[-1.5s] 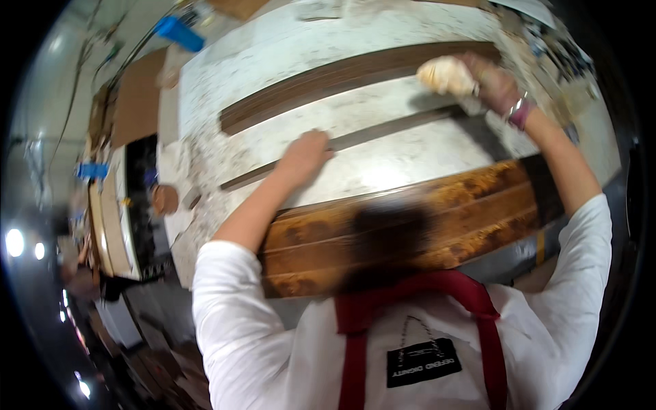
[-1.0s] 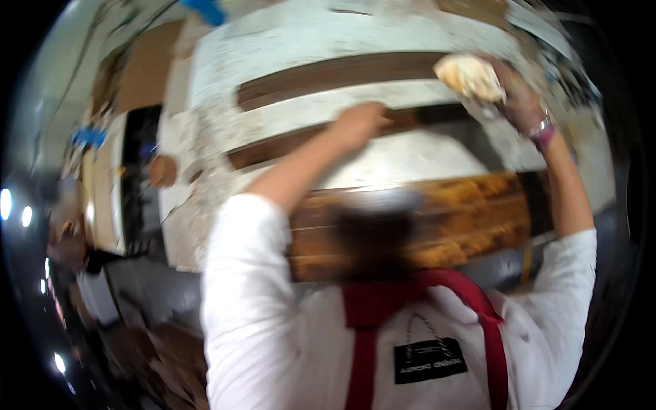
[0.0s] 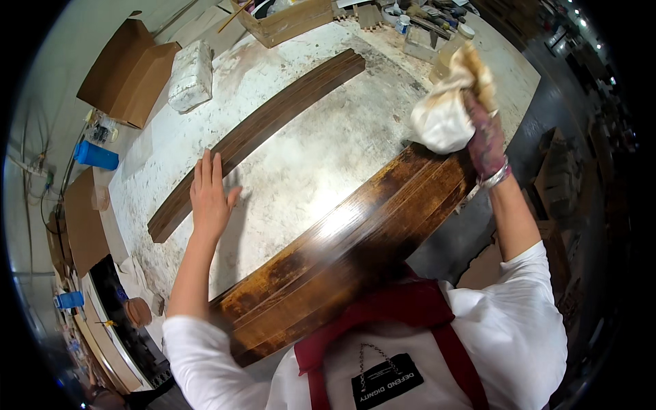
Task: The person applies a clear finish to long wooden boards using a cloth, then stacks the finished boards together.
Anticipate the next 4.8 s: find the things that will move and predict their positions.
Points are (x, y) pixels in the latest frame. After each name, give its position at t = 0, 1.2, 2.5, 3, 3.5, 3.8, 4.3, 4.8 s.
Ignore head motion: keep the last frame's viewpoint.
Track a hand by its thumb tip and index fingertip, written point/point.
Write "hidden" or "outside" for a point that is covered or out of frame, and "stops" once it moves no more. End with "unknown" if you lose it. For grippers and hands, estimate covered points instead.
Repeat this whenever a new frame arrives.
stained white cloth: (451, 105) (282, 166) (387, 64) (378, 104) (283, 167) (268, 190) (206, 249) (194, 214)
long stained wooden board: (249, 138) (260, 144) (285, 174) (281, 182) (258, 198) (248, 206) (235, 207) (191, 222)
left hand: (237, 192)/(219, 159) (232, 178)/(230, 167) (248, 213)/(246, 201) (251, 211)/(249, 200) (204, 267)/(186, 235) (192, 277)/(185, 266) (190, 267)/(188, 263) (124, 293)/(129, 286)
right hand: (467, 96)/(464, 74) (296, 161)/(278, 148) (397, 62)/(393, 54) (391, 113)/(383, 95) (306, 163)/(277, 148) (283, 187)/(248, 184) (212, 249)/(193, 252) (202, 219)/(169, 203)

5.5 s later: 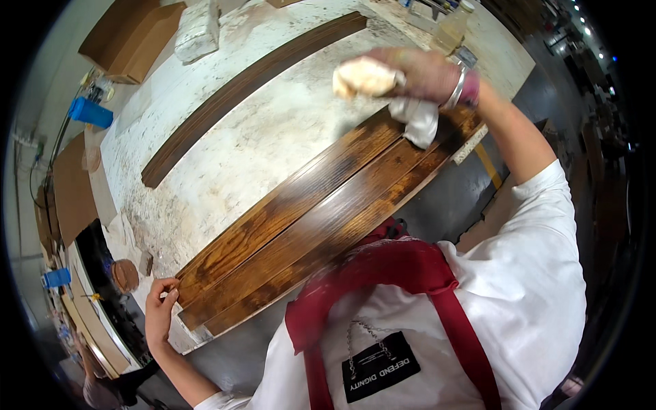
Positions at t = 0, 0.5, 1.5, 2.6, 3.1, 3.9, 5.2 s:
stained white cloth: (379, 87) (454, 44) (281, 106) (368, 72) (388, 57) (383, 37) (388, 29)
long stained wooden board: (297, 195) (332, 175) (343, 195) stops
long stained wooden board: hidden hidden (293, 108) (305, 100) (312, 95) stops
left hand: (175, 293)/(174, 283) (334, 195)/(331, 147) (254, 148)/(254, 132) (299, 112)/(289, 109) (306, 107)/(296, 102) (309, 108)/(299, 105) (307, 111)/(298, 109)
right hand: (379, 94)/(348, 60) (486, 17)/(467, 1) (300, 113)/(275, 96) (361, 55)/(359, 55) (372, 37)/(373, 35) (384, 34)/(377, 32) (391, 24)/(389, 25)

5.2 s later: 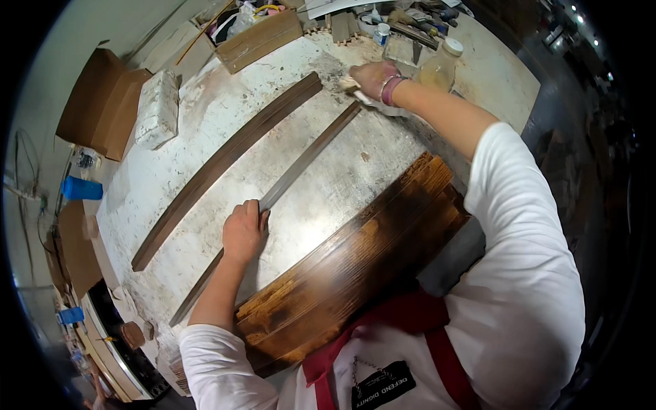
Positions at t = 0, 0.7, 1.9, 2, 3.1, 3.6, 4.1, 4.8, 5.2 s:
stained white cloth: (356, 89) (385, 89) (344, 137) (334, 146) (200, 266) (184, 281) (262, 209) (255, 205) (253, 205)
long stained wooden board: (271, 198) (275, 198) (239, 222) (238, 224) (217, 251) (222, 244) (231, 236) stops
left hand: (264, 213)/(254, 213) (273, 210)/(262, 207) (202, 279)/(183, 248) (193, 292)/(174, 263) (182, 298)/(174, 298) (181, 298)/(174, 299) (181, 300)/(172, 300) (187, 271)/(187, 270) (189, 267)/(188, 270)
right hand: (358, 83)/(358, 82) (381, 89)/(384, 86) (352, 124)/(338, 94) (336, 136)/(323, 105) (201, 268)/(195, 264) (188, 278)/(190, 274) (260, 206)/(253, 193) (263, 195)/(254, 192) (260, 196)/(254, 193)

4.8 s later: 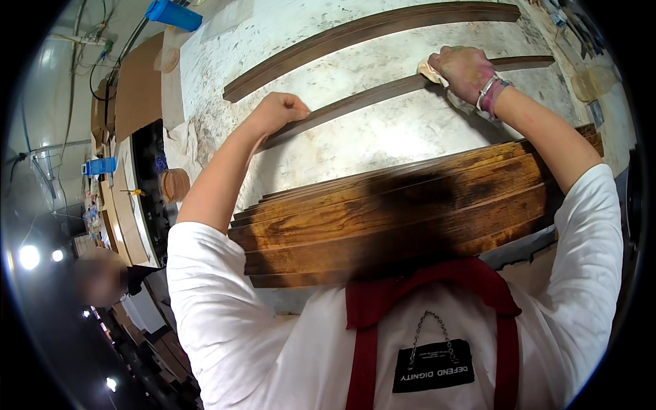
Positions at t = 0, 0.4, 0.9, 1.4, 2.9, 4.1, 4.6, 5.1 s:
stained white cloth: (435, 75) (432, 74) (483, 52) (626, 145) (571, 117) (550, 103) (469, 13) (548, 43)
long stained wooden board: (395, 88) (394, 88) (391, 76) (486, 180) hidden hidden hidden hidden
long stained wooden board: hidden hidden hidden hidden hidden (412, 45) (415, 60) (414, 60)
long stained wooden board: hidden hidden hidden hidden hidden (411, 50) (413, 66) (445, 66)
left hand: (305, 115)/(304, 116) (311, 112)/(307, 115) (371, 79)/(363, 69) (368, 240)/(358, 205) (289, 240)/(258, 213) (365, 47)/(365, 45) (393, 83)/(387, 53) (407, 73)/(392, 50)
right hand: (451, 70)/(440, 63) (447, 69)/(439, 64) (496, 23)/outside unknown

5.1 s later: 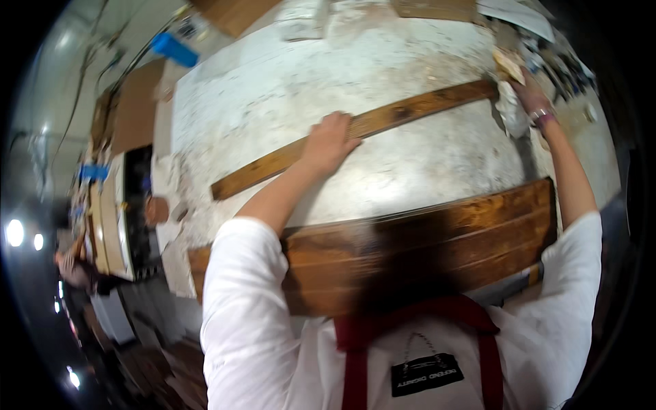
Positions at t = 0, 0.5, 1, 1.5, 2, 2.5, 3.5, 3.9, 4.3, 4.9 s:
stained white cloth: (509, 90) (617, 149) (561, 193) (377, 89) (455, 93) (237, 186) (457, 132) stops
long stained wooden board: (359, 126) (425, 168) (414, 252) (414, 252) (414, 252) (414, 252) (414, 252) (414, 252) (414, 252) (432, 274)
long stained wooden board: (377, 134) (408, 143) (408, 143) (354, 129) (330, 140) (323, 141) (379, 113) (424, 173) (420, 205) (434, 231)
left hand: (352, 138)/(342, 116) (333, 231)/(327, 184) (359, 257)/(356, 205) (316, 157)/(313, 136) (272, 173)/(264, 140) (237, 197)/(232, 162) (262, 170)/(259, 145) (256, 245)/(252, 215) (263, 260)/(260, 229) (317, 292)/(331, 251)

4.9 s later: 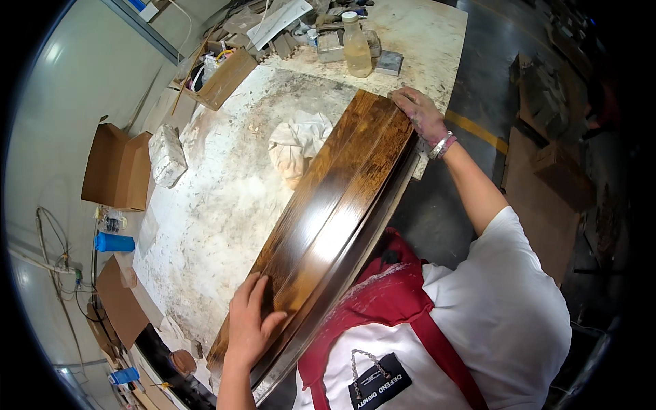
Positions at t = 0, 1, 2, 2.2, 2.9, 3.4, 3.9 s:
stained white cloth: (296, 146) (296, 146) (298, 102) (336, 76) (400, 34) (410, 57) (415, 71)
long stained wooden board: (328, 234) (358, 138) stops
long stained wooden board: (302, 210) (338, 162) (335, 144) stops
clear plastic bottle with white cap: (356, 46) (356, 46) (356, 46) (356, 46) (356, 46) (352, 48) (371, 61)
left hand: (279, 312)/(258, 277) (359, 120)/(349, 114) (300, 112)/(292, 96) (339, 114)/(310, 84) (341, 135)/(335, 115) (367, 48)/(342, 38) (375, 69)/(391, 53)
right hand: (395, 94)/(390, 96) (363, 98)/(353, 97) (337, 77)/(326, 63) (330, 62)/(309, 50) (395, 13)/(389, 6) (423, 43)/(413, 43) (428, 62)/(423, 56)

